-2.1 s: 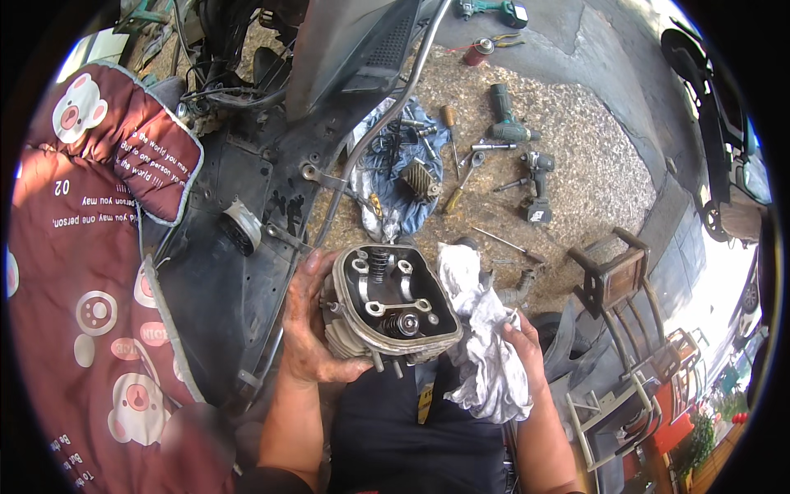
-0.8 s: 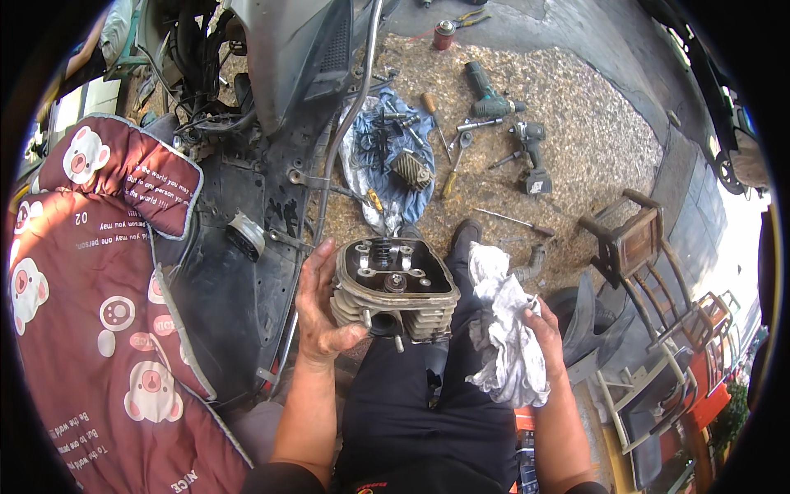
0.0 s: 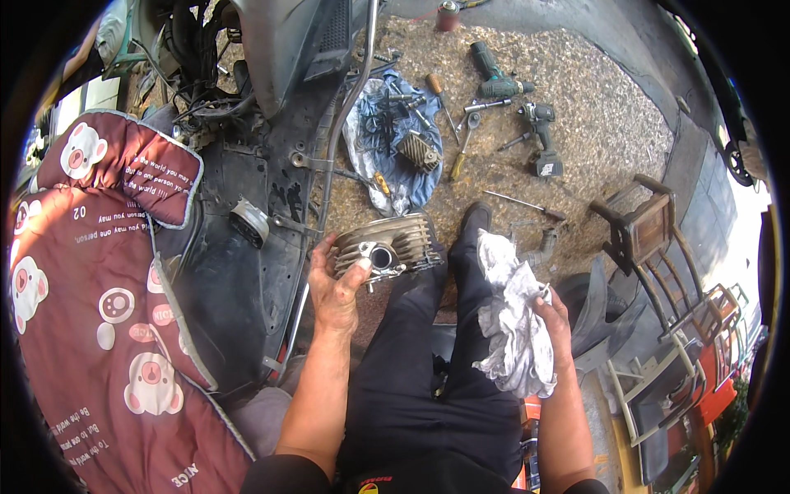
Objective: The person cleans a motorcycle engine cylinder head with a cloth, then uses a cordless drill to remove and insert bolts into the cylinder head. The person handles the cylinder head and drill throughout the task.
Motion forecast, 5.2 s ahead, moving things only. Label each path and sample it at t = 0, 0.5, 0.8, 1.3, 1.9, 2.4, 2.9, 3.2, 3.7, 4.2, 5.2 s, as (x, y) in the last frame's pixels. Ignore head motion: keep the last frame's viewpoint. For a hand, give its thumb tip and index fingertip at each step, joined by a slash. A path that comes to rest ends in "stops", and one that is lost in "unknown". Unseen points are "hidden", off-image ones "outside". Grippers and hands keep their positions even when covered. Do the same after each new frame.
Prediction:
metal engine cylinder head: (384, 251) (383, 246) (380, 243) (376, 240) (377, 233) (373, 234) (381, 218) (388, 211) (381, 210) (388, 226) (400, 218)
stained white cloth: (515, 319) (513, 316) (511, 316) (512, 315) (512, 313) (526, 315) (574, 295) (614, 285) (626, 225) (637, 139) (594, 272)
left hand: (364, 264)/(335, 233) (348, 251)/(354, 241) (340, 243)/(364, 238) (330, 241)/(360, 231) (332, 236)/(361, 225) (329, 237)/(356, 229) (334, 220)/(361, 213) (344, 214)/(367, 206) (336, 212)/(363, 206) (347, 239)/(371, 228) (353, 219)/(378, 212)
right hand: (536, 300)/(526, 286) (537, 299)/(524, 285) (536, 298)/(522, 283) (536, 296)/(525, 283) (538, 295)/(527, 282) (550, 298)/(542, 282) (598, 285)/(592, 268) (634, 270)/(628, 254) (651, 208)/(642, 195) (666, 132)/(662, 126) (658, 302)/(638, 288)

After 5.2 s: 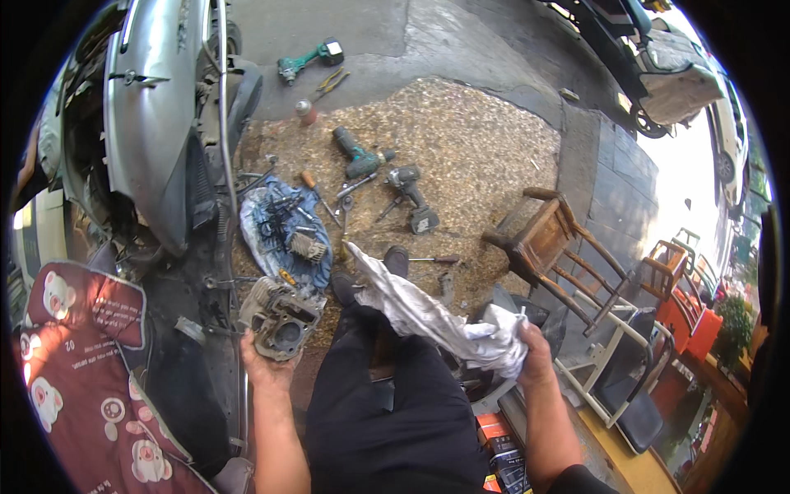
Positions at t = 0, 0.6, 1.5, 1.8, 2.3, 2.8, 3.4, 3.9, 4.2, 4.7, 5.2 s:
metal engine cylinder head: (280, 319) (279, 352) (259, 380) (259, 409) (303, 434) outside outside outside outside outside outside
stained white cloth: (442, 321) (435, 326) (626, 172) (482, 147) (482, 147) hidden hidden hidden hidden hidden hidden
left hand: (245, 329)/(266, 316) (252, 369)/(269, 351) (221, 404)/(235, 373) (227, 435)/(240, 405) (292, 452)/(298, 432) outside/(353, 493) outside outside outside outside outside
right hand: (520, 325)/(497, 318) (519, 330)/(502, 325) (688, 202)/(678, 186) (482, 290)/(492, 275) (420, 293)/(421, 283) (324, 366)/(315, 348) (284, 438)/(282, 424) (280, 468)/(280, 458) (277, 477)/(279, 469) (264, 489)/(267, 482) (183, 493)/(180, 486)

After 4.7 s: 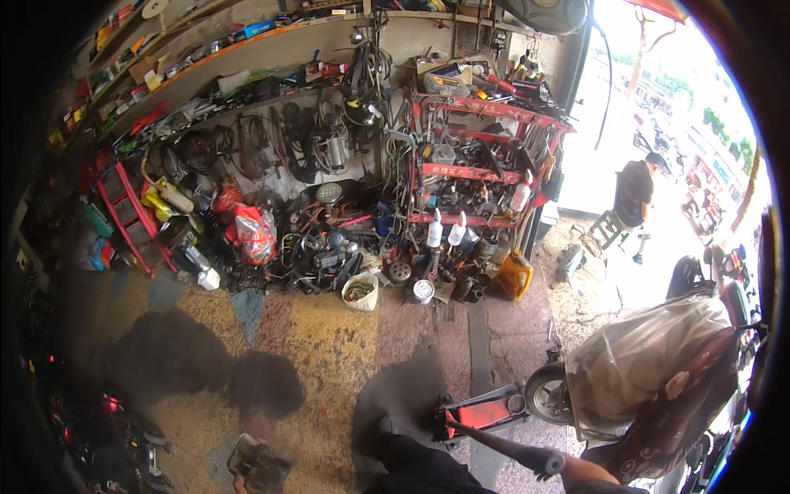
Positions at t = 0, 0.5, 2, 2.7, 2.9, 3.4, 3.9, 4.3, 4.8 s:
metal engine cylinder head: (259, 464) (278, 348) (366, 215) (372, 228) (383, 246) (405, 374) outside outside outside
left hand: (240, 453)/(250, 441) (251, 343)/(267, 341) (351, 211)/(354, 220) (350, 216)/(362, 225) (366, 224)/(378, 235) (408, 348)/(411, 364) outside outside outside
right hand: (527, 465)/(530, 466) (528, 327)/(530, 326) (451, 167)/(446, 164) (472, 290)/(472, 291) (423, 339)/(422, 347) (386, 463)/(385, 463) outside outside outside

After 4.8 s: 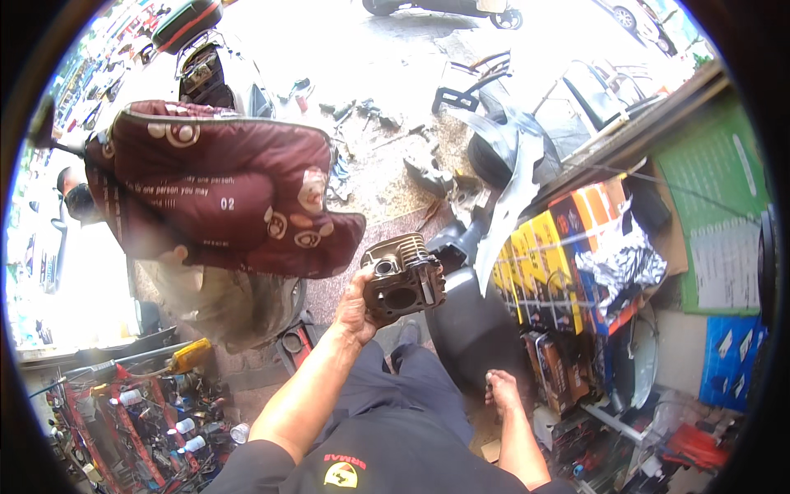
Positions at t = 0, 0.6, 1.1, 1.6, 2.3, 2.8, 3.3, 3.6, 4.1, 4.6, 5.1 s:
metal engine cylinder head: (402, 279) (381, 139) (367, 79) (368, 40) (376, 19) (373, 23) (379, 55) (372, 53) (378, 51) (384, 54) (398, 57)
stained white cloth: hidden hidden (403, 92) (403, 92) (403, 92) (403, 92) (403, 92) (404, 85) (400, 82) (391, 76) (391, 76)
left hand: (367, 268)/(388, 267) (356, 131)/(366, 139) (343, 73)/(355, 85) (350, 36)/(356, 45) (362, 14)/(370, 23) (361, 20)/(367, 27) (366, 50)/(372, 60) (362, 47)/(365, 55) (370, 46)/(371, 55) (374, 52)/(378, 58) (384, 56)/(392, 65)
right hand: (489, 376)/(486, 374) (478, 280)/(476, 284) (482, 131)/(481, 138) (474, 75)/(474, 81) (442, 20)/(443, 25) (423, 27)/(426, 31) (406, 73)/(405, 77) (391, 70)/(390, 73) (401, 81)/(401, 82) (397, 74)/(399, 74) (388, 46)/(387, 55)

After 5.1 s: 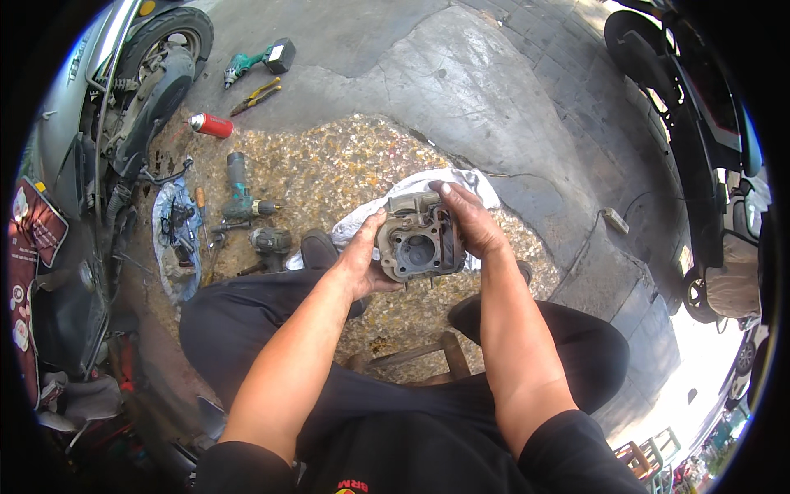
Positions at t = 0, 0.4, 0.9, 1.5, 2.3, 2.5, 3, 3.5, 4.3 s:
metal engine cylinder head: (420, 240) (442, 257) (428, 278) (431, 261) (430, 254) (431, 258) (431, 258) (430, 267) (434, 260)
left hand: (381, 208)/(398, 229) (421, 224)/(412, 240) (409, 252)/(417, 255) (408, 237)/(417, 242) (406, 234)/(416, 238) (408, 234)/(415, 239) (397, 230)/(414, 239) (396, 238)/(408, 255) (403, 227)/(410, 247)
right hand: (445, 183)/(429, 186) (468, 214)/(455, 226) (450, 237)/(444, 253) (453, 219)/(447, 238) unknown

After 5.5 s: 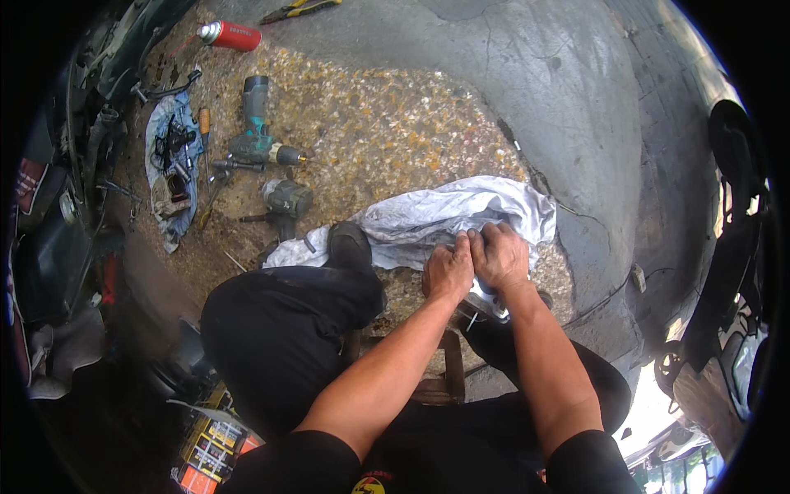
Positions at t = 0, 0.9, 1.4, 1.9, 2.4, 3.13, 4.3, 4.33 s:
metal engine cylinder head: (484, 287) (465, 275) (470, 270) (467, 271) (472, 275) (492, 293) (463, 270) (463, 269)
left hand: (464, 236)/(454, 260) (451, 242)/(461, 245) (458, 239)/(466, 243) (452, 236)/(460, 242) (456, 227)/(445, 239) (483, 256)/(463, 263) (450, 247)/(456, 234) (450, 247)/(455, 233)
right hand: (473, 237)/(486, 244) (464, 227)/(475, 233) (471, 223)/(481, 229) (465, 227)/(477, 234) (463, 228)/(477, 235) (492, 240)/(501, 248) (463, 226)/(475, 233) (463, 226)/(475, 233)

